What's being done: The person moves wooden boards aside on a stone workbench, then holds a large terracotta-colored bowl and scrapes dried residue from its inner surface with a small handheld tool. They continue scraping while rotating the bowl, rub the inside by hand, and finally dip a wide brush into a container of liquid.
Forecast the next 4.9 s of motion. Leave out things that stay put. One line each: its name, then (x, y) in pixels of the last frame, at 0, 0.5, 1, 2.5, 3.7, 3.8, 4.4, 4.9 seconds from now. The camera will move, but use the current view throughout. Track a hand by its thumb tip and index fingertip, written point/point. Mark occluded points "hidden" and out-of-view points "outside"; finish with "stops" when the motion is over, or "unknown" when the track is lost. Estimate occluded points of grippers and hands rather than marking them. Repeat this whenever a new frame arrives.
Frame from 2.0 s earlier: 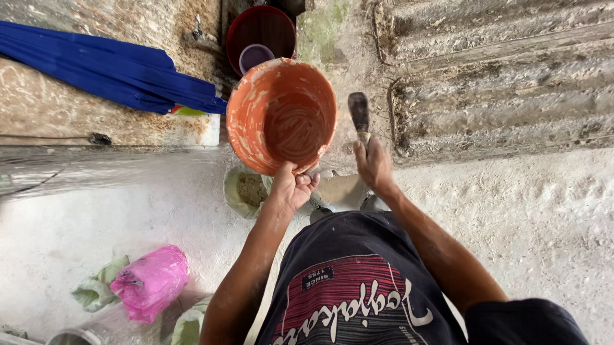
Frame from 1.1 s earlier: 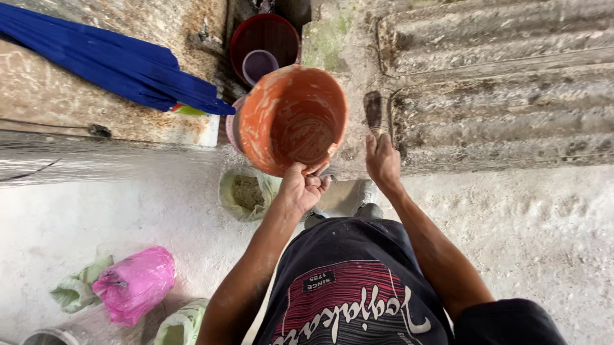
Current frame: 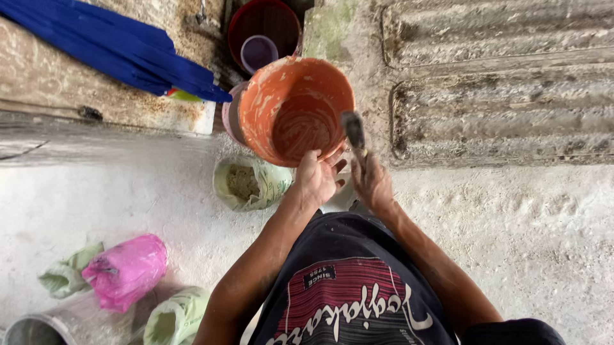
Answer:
orange plastic bucket: (296, 111) (294, 117) (299, 116) (330, 117) (334, 116) (338, 115) (339, 121) (337, 121)
metal scraper with wooden handle: (356, 137) (347, 146) (336, 160) (328, 148) (336, 154) (365, 129) (330, 163) (340, 161)
left hand: (321, 149)/(341, 143) (316, 157)/(339, 150) (322, 155)/(345, 155) (318, 164)/(283, 139) (318, 156)/(285, 132) (332, 152)/(294, 123) (319, 158)/(290, 131) (317, 160)/(316, 166)
right hand: (349, 164)/(352, 166) (354, 162)/(359, 160) (356, 160)/(357, 148) (342, 155)/(337, 156) (343, 167)/(342, 167) (357, 157)/(355, 158) (359, 163)/(365, 157) (355, 171)/(359, 175)

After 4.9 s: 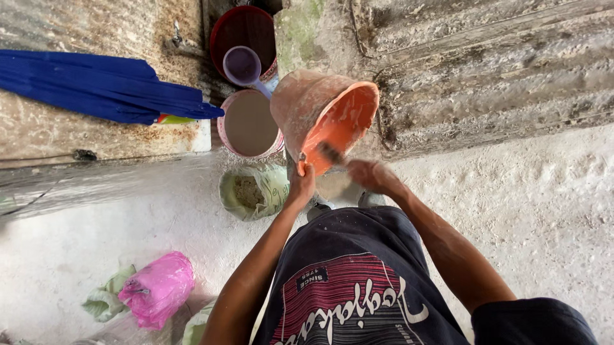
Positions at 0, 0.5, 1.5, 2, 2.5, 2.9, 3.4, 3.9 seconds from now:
orange plastic bucket: (323, 116) (326, 116) (315, 100) (288, 106) (282, 109) (285, 108) (290, 113) (287, 118)
metal scraper with wooden handle: (334, 155) (372, 126) (346, 144) (334, 126) (355, 101) (327, 123) (350, 111) (351, 109)
left hand: (310, 159)/(310, 164) (319, 158)/(317, 152) (298, 144)/(307, 145) (297, 153)/(306, 147) (299, 151)/(309, 145) (297, 154)/(306, 145) (299, 159)/(309, 153) (296, 159)/(309, 157)
right hand: (349, 163)/(356, 167) (376, 155)/(377, 154) (371, 167)/(372, 157) (355, 146)/(360, 139) (350, 137)/(357, 137) (348, 147)/(354, 147) (359, 147)/(369, 146) (359, 127)/(367, 127)

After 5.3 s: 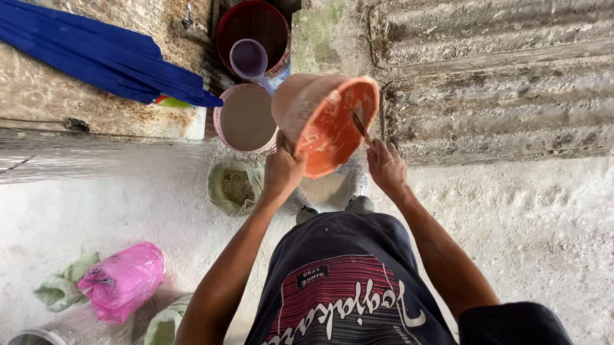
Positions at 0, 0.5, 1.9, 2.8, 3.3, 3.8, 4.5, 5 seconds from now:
orange plastic bucket: (326, 121) (326, 123) (327, 120) (325, 124) (324, 126) (339, 121) (331, 118) (329, 119)
metal scraper with wooden handle: (361, 127) (334, 155) (323, 164) (334, 165) (353, 148) (346, 143) (365, 135) (338, 152)
left hand: (301, 153)/(280, 127) (304, 162)/(274, 137) (303, 169)/(283, 147) (305, 167)/(282, 144) (303, 171)/(279, 149) (318, 160)/(302, 134) (304, 155)/(283, 132) (306, 157)/(290, 148)
right hand: (368, 147)/(371, 141) (344, 163)/(344, 168) (327, 179)/(322, 169) (349, 172)/(355, 170) (359, 169)/(357, 154) (354, 158)/(350, 148) (362, 152)/(363, 148) (346, 155)/(344, 156)

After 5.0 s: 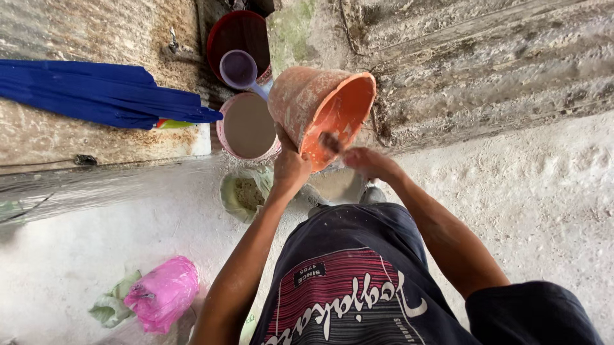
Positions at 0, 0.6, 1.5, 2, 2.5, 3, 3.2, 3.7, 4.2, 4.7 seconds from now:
orange plastic bucket: (320, 113) (320, 113) (321, 112) (319, 120) (319, 117) (316, 114) (311, 107) (285, 110) (315, 113) (330, 117)
metal scraper with wooden handle: (333, 145) (354, 120) (327, 159) (357, 131) (332, 169) (352, 144) (337, 154) (339, 141) (374, 98) (335, 155)
left hand: (303, 154)/(286, 148) (310, 159)/(272, 137) (311, 157)/(307, 142) (316, 162)/(309, 160) (315, 159)/(314, 160) (306, 154)/(316, 155) (296, 153)/(302, 150) (296, 159)/(311, 158) (299, 158)/(315, 163) (316, 159)/(299, 160)
right hand: (340, 146)/(340, 147) (355, 143)/(356, 140) (341, 165)/(340, 165) (366, 150)/(368, 141) (369, 169)/(367, 160) (366, 176)/(361, 170) (364, 173)/(359, 167) (354, 154)/(354, 156) (380, 125)/(386, 131) (349, 167)/(346, 165)

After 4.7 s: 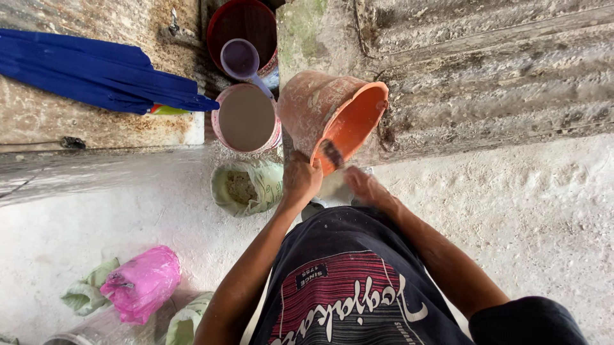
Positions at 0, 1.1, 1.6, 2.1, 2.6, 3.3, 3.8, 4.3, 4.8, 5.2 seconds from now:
metal scraper with wooden handle: (334, 155) (356, 146) (358, 126) (335, 147) (331, 146) (332, 155) (329, 153) (348, 123) (358, 114) (354, 115)
left hand: (315, 158)/(298, 157) (309, 166)/(290, 164) (310, 155)/(287, 114) (326, 160)/(312, 126) (316, 155)/(313, 112) (317, 155)/(313, 111) (316, 153)/(314, 109) (310, 151)/(310, 107) (320, 139)/(326, 96) (317, 142)/(324, 95)
right hand: (347, 168)/(343, 166) (369, 163)/(371, 152) (361, 140)/(357, 144) (357, 153)/(340, 137) (337, 157)/(327, 141) (348, 155)/(337, 144) (330, 168)/(328, 160) (353, 144)/(352, 131) (367, 136)/(356, 120) (358, 143)/(350, 120)

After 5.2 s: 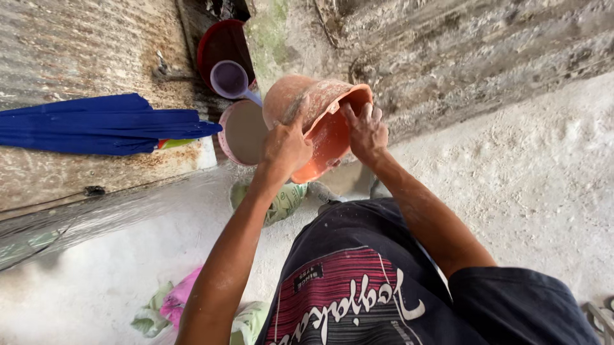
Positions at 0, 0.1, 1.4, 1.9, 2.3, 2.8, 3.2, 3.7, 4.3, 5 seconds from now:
orange plastic bucket: (318, 124) (318, 122) (318, 122) (310, 115) (309, 107) (309, 101) (307, 100) (305, 102) (304, 105) (308, 106)
metal scraper with wooden handle: (343, 104) (328, 129) (339, 102) (315, 87) (301, 126) (313, 129) (316, 120) (318, 119) (332, 81) hidden
left hand: (304, 141)/(299, 93) (306, 140)/(301, 91) (306, 137)/(297, 94) (285, 130)/(270, 88) (287, 120)/(270, 79) (289, 117)/(269, 74) (288, 114)/(273, 70) (286, 109)/(270, 66) (284, 115)/(271, 72) (291, 118)/(276, 77)
right hand: (354, 132)/(340, 110) (338, 145)/(331, 121) (349, 118)/(333, 98) (327, 96)/(312, 81) (314, 123)/(296, 120) (320, 121)/(312, 116) (317, 114)/(303, 105) (320, 118)/(310, 107) (334, 101)/(335, 84) (324, 111)/(322, 102)

